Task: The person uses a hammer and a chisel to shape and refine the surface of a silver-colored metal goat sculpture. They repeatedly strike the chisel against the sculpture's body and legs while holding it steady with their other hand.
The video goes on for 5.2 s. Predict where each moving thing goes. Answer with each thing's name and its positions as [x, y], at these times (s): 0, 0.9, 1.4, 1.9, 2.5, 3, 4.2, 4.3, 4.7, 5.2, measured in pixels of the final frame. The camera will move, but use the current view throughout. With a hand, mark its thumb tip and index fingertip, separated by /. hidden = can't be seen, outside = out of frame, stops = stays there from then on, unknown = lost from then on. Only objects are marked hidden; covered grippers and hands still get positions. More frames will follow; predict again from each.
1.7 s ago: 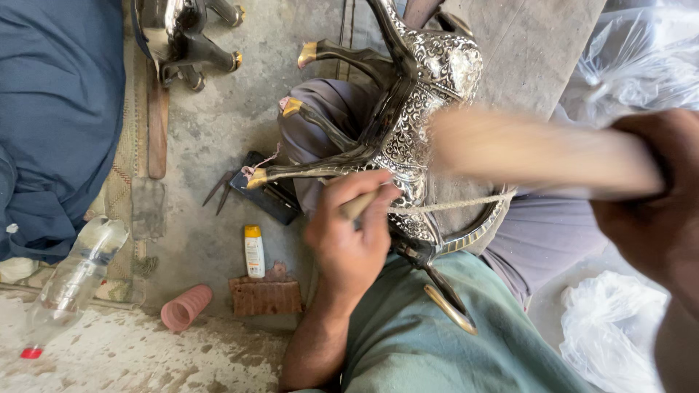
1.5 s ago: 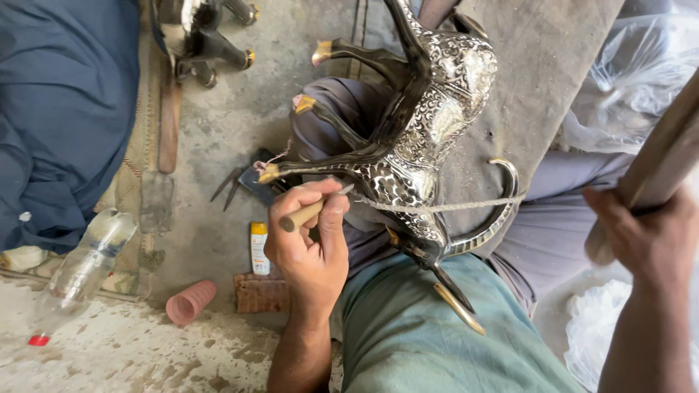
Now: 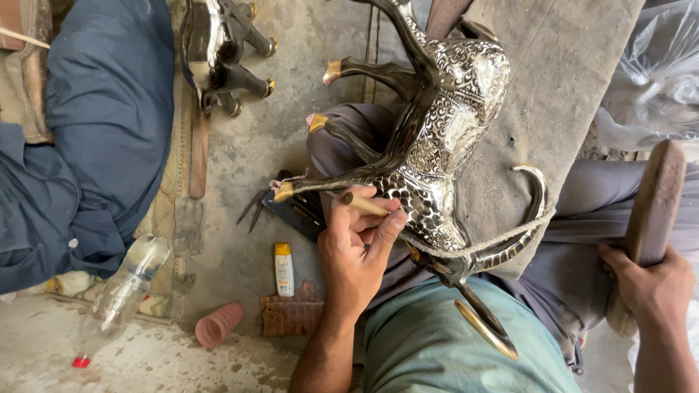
wooden mallet stick: [649, 229] [617, 67] [599, 79] [574, 117] [595, 111] [584, 155] [606, 67] [608, 58] [559, 112] [577, 110]
small metal chisel: [369, 206] [453, 148] [456, 149] [461, 148] [462, 150] [464, 152] [436, 160] [439, 161] [441, 163] [444, 157]
left hand: [401, 216]/[375, 188] [466, 175]/[450, 142] [466, 175]/[452, 142] [468, 176]/[454, 143] [466, 178]/[457, 146] [466, 180]/[459, 148] [455, 180]/[435, 171] [454, 182]/[437, 165] [453, 183]/[437, 162] [454, 181]/[441, 150]
right hand: [607, 252]/[630, 261] [645, 127]/[658, 77] [659, 122]/[633, 60] [644, 142]/[625, 80] [651, 170]/[628, 109] [656, 187]/[639, 127] unknown

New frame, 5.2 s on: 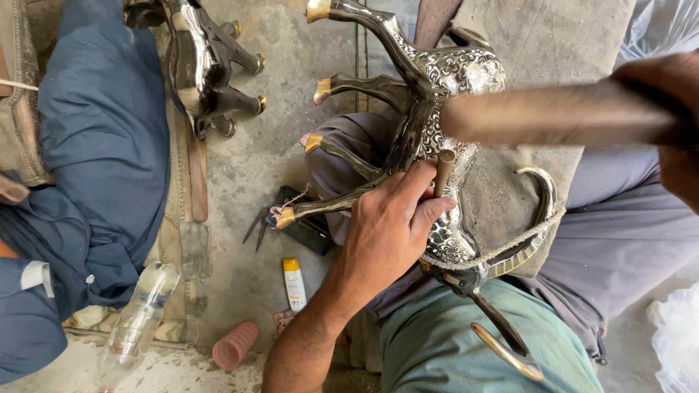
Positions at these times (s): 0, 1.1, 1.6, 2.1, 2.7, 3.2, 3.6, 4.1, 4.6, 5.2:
wooden mallet stick: [573, 116] [589, 139] [594, 138] [581, 126] [594, 110] [634, 82] [569, 145] [594, 147] [605, 106] [554, 127]
small metal chisel: [442, 178] [445, 188] [459, 192] [431, 208] [428, 206] [430, 206] [433, 206] [431, 202] [409, 214] [419, 210]
left hand: [453, 202]/[439, 171] [454, 211]/[445, 176] [460, 211]/[463, 178] [445, 221]/[432, 203] [442, 219]/[427, 205] [443, 221]/[430, 200] [444, 223]/[434, 198] [444, 221]/[433, 199] [431, 223]/[418, 214] [435, 223]/[419, 214]
right hand: [659, 130]/[625, 84] [673, 172]/[629, 111] [656, 181]/[619, 125] [648, 172]/[612, 115] [644, 175]/[613, 119] [639, 172]/[611, 118] [636, 175]/[611, 122] [625, 174]/[605, 124] [618, 177]/[602, 127] [616, 176]/[602, 128]

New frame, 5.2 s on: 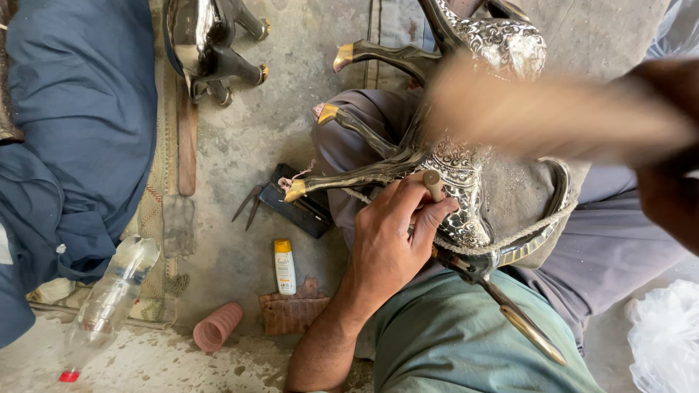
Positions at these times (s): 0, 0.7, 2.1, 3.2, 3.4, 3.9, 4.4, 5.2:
wooden mallet stick: [568, 115] [629, 58] [480, 191] [457, 213] [461, 215] [447, 249] [432, 267] [415, 251]
small metal chisel: [436, 189] [436, 187] hidden hidden hidden hidden [396, 229] hidden
left hand: [453, 203]/[436, 193] [452, 200]/[436, 180] [444, 216]/[431, 221] [439, 227]/[427, 215] [445, 225]/[436, 219] [440, 231]/[433, 220] [436, 238]/[421, 227] [449, 238]/[440, 230]
right hand: [624, 167]/[617, 117] [620, 164]/[619, 117] [582, 180]/[553, 124] [541, 207]/[519, 160] [535, 209]/[516, 165] [557, 212]/[539, 174] [547, 253]/[515, 176] [522, 230]/[488, 177]

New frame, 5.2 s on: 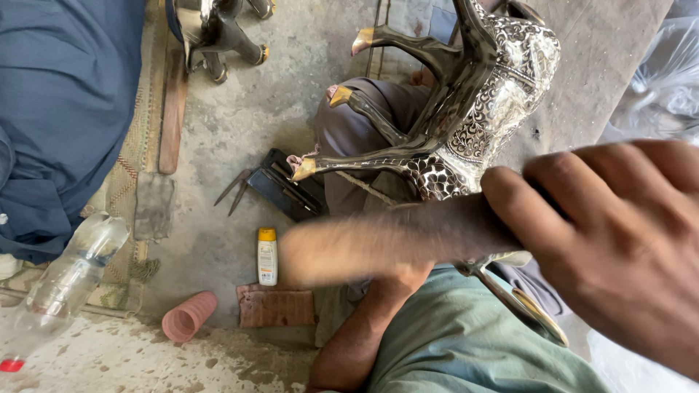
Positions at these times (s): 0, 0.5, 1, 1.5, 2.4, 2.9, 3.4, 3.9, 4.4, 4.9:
wooden mallet stick: [421, 237] [424, 247] [421, 234] [452, 221] [463, 183] [480, 168] [471, 200] [474, 202] [471, 204] [541, 164]
small metal chisel: hidden hidden hidden hidden hidden [414, 218] hidden hidden hidden [400, 200]
left hand: [435, 232]/[428, 224] [435, 235]/[429, 224] [432, 228]/[427, 214] [434, 229]/[424, 214] [453, 218]/[443, 209] [444, 222]/[439, 209] [445, 222]/[429, 212] [433, 226]/[430, 211] [429, 223]/[421, 215] [426, 206]/[414, 192]
right hand: [526, 219]/[501, 166] [532, 228]/[506, 177] [535, 222]/[514, 175] [548, 219]/[532, 174] [562, 187]/[544, 123] [576, 193]/[554, 126] [563, 191]/[548, 133] [565, 207]/[551, 143] [557, 186]/[539, 143] [600, 207]/[605, 134]

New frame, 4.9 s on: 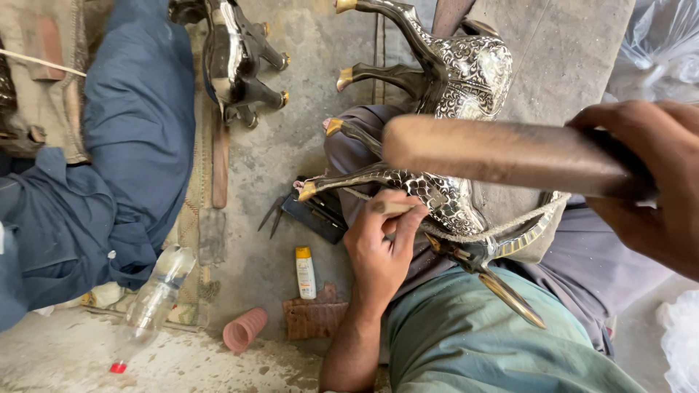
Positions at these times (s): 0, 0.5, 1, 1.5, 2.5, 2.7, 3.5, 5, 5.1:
wooden mallet stick: [524, 156] [554, 171] [552, 158] [530, 185] [507, 183] [537, 188] [605, 200] [620, 184] [608, 176]
small metal chisel: [395, 207] [430, 211] [426, 209] hidden hidden [384, 223] [500, 176] [506, 183] [503, 180]
left hand: [420, 210]/[407, 198] [448, 214]/[438, 201] [448, 214]/[436, 197] [451, 213]/[442, 192] [428, 221]/[421, 209] [416, 218]/[398, 212] [509, 191]/[509, 161] [509, 198]/[510, 171] [508, 196]/[508, 171]
right hand: [596, 190]/[578, 118] [632, 182]/[606, 124] [593, 179]/[591, 122] [601, 186]/[587, 125] [601, 196]/[572, 147] [623, 195]/[591, 157] [612, 239]/[643, 191] [601, 223]/[622, 186] [596, 218]/[614, 172]

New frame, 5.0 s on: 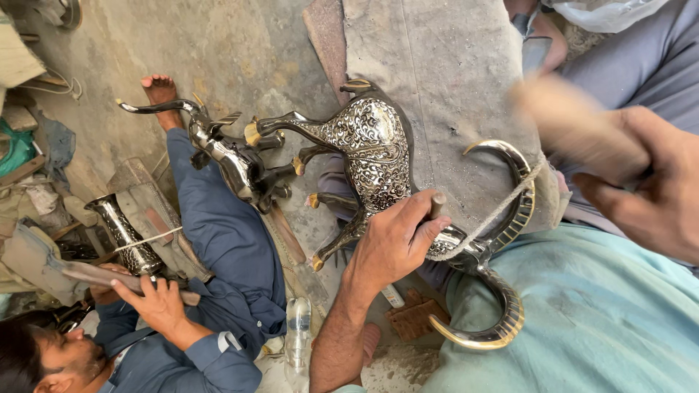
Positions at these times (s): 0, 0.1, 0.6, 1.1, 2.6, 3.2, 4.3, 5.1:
wooden mallet stick: [584, 131] [566, 128] [563, 97] [561, 104] [542, 97] [527, 160] [536, 164] [529, 165]
small metal chisel: [436, 209] [433, 207] [435, 204] [439, 207] [425, 215] [418, 215] [425, 214] [414, 210]
left hand: [445, 221]/[436, 195] [443, 220]/[435, 194] [442, 221]/[434, 197] [446, 223]/[440, 193] [435, 224]/[423, 203] [433, 222]/[419, 205] [437, 225]/[427, 203] [419, 219]/[412, 199]
right hand: [584, 183]/[585, 136] [579, 178]/[567, 125] [570, 165]/[549, 123] [565, 162]/[565, 122] [550, 164]/[527, 104] [621, 154]/[566, 113] [601, 188]/[568, 142] [620, 172]/[582, 136]

